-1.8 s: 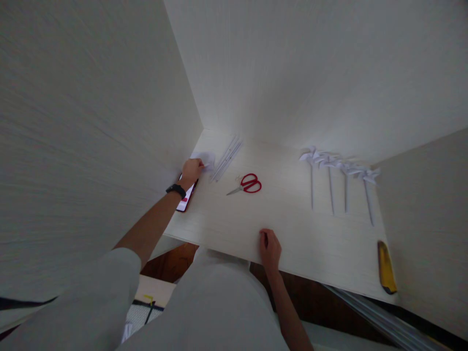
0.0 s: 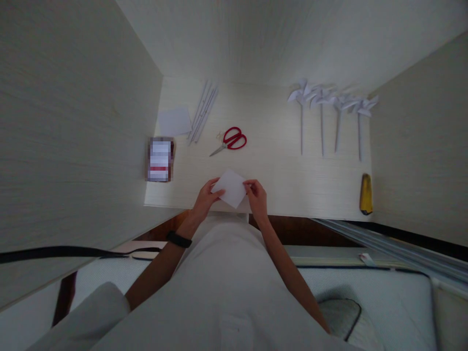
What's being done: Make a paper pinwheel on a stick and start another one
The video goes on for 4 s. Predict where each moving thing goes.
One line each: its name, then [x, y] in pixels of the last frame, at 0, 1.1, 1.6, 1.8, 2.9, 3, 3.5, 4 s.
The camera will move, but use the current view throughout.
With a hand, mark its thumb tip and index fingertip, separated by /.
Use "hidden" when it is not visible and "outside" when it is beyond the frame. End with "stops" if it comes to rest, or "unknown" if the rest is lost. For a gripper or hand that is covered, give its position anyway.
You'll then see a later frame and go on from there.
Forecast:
white square paper sheet: [231, 188] [236, 185] [228, 194] [226, 211] [211, 248] [209, 249] [210, 251] [229, 229]
left hand: [221, 183]/[222, 179] [224, 188]/[228, 188] [223, 198]/[229, 196] [221, 209]/[227, 205] [207, 245]/[218, 241] [201, 249]/[217, 246] [209, 263]/[223, 242] [215, 241]/[224, 240]
right hand: [245, 183]/[244, 182] [252, 178]/[248, 174] [239, 198]/[233, 185] [234, 219]/[227, 205] [233, 288]/[210, 246] [228, 289]/[207, 248] [222, 277]/[213, 242] [232, 247]/[231, 232]

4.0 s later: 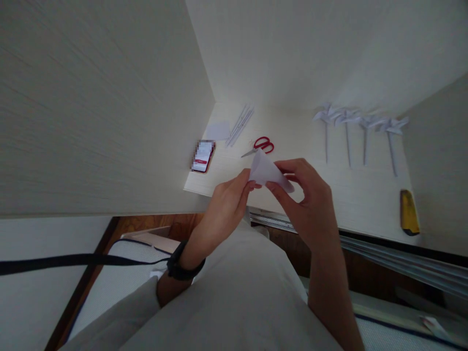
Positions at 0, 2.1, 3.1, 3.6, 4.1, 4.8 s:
white square paper sheet: [266, 172] [303, 162] [290, 168] [291, 169] [292, 168] [297, 168]
left hand: [253, 184]/[260, 186] [275, 170]/[278, 167] [273, 173]/[268, 174] [274, 173]/[268, 174] [273, 173]/[269, 176] [278, 175]/[273, 175]
right hand: [268, 183]/[269, 169] [283, 172]/[290, 165] [277, 175]/[281, 168] [278, 175]/[281, 170] [277, 178]/[281, 169] [282, 176]/[284, 171]

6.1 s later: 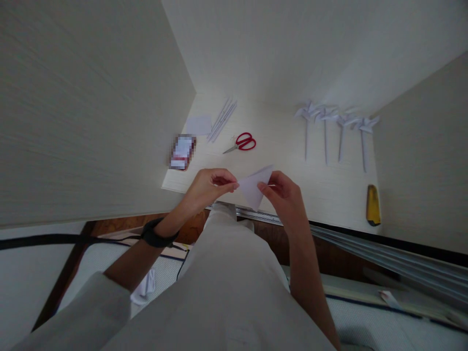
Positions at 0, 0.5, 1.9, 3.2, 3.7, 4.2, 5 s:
white square paper sheet: [254, 186] [251, 195] [249, 203] [243, 197] [244, 198] [243, 196] [242, 194]
left hand: [240, 182]/[236, 185] [237, 188]/[232, 191] [234, 200]/[231, 201] [228, 195]/[227, 197] stops
right hand: [257, 182]/[258, 179] [258, 184]/[258, 189] [262, 183]/[261, 188] [253, 189]/[253, 191] [253, 189]/[253, 192] [250, 191]/[250, 193] [250, 193]/[250, 196]

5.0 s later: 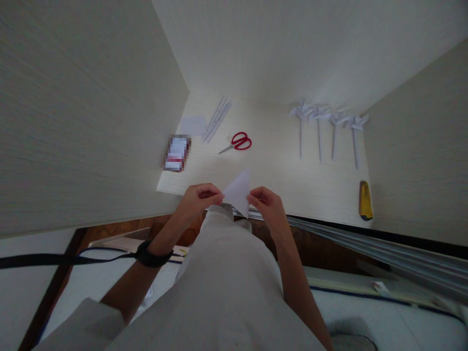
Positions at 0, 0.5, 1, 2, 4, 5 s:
white square paper sheet: [238, 194] [237, 192] [238, 191] [239, 191] [241, 214] [240, 206]
left hand: [222, 194]/[222, 196] [222, 193]/[221, 193] [223, 193]/[223, 193] [225, 190]/[224, 190] [226, 216]/[229, 208] [227, 196]/[229, 196]
right hand: [247, 193]/[246, 195] [245, 193]/[244, 194] [246, 195]/[245, 197] [248, 194]/[247, 197] [244, 198]/[239, 203] [252, 194]/[249, 197]

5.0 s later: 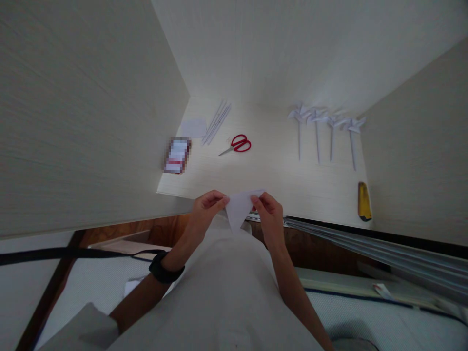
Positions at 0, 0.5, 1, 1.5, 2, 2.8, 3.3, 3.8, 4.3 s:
white square paper sheet: [240, 207] [234, 206] [233, 206] [230, 204] [229, 204] [233, 201] [236, 199] [238, 201] [232, 205]
left hand: [228, 197]/[229, 197] [222, 196]/[222, 195] [223, 194]/[222, 194] [221, 192]/[220, 193] [220, 192]/[220, 192] [222, 191]/[222, 191] [224, 189]/[224, 188] [225, 190]/[225, 189] [222, 193]/[221, 193]
right hand: [252, 195]/[249, 198] [254, 194]/[251, 197] [247, 196]/[244, 198] [246, 196]/[243, 202] [247, 196]/[241, 202] [232, 204]/[231, 204] [229, 209]/[227, 210] [228, 211]/[225, 215] [236, 208]/[237, 206]

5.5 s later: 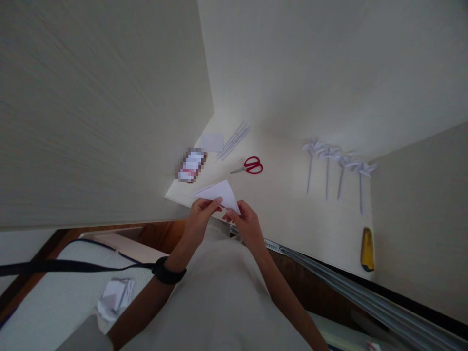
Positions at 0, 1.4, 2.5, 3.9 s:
white square paper sheet: [222, 193] [229, 181] [269, 198] [259, 204]
red-handled scissors: [248, 167] [269, 198] [284, 274] [274, 281]
left hand: [219, 197]/[221, 196] [244, 204]/[239, 194] [283, 232]/[277, 213] [274, 240]/[268, 217]
right hand: [227, 208]/[227, 209] [258, 197]/[255, 197] [273, 267]/[265, 266] [269, 273]/[254, 273]

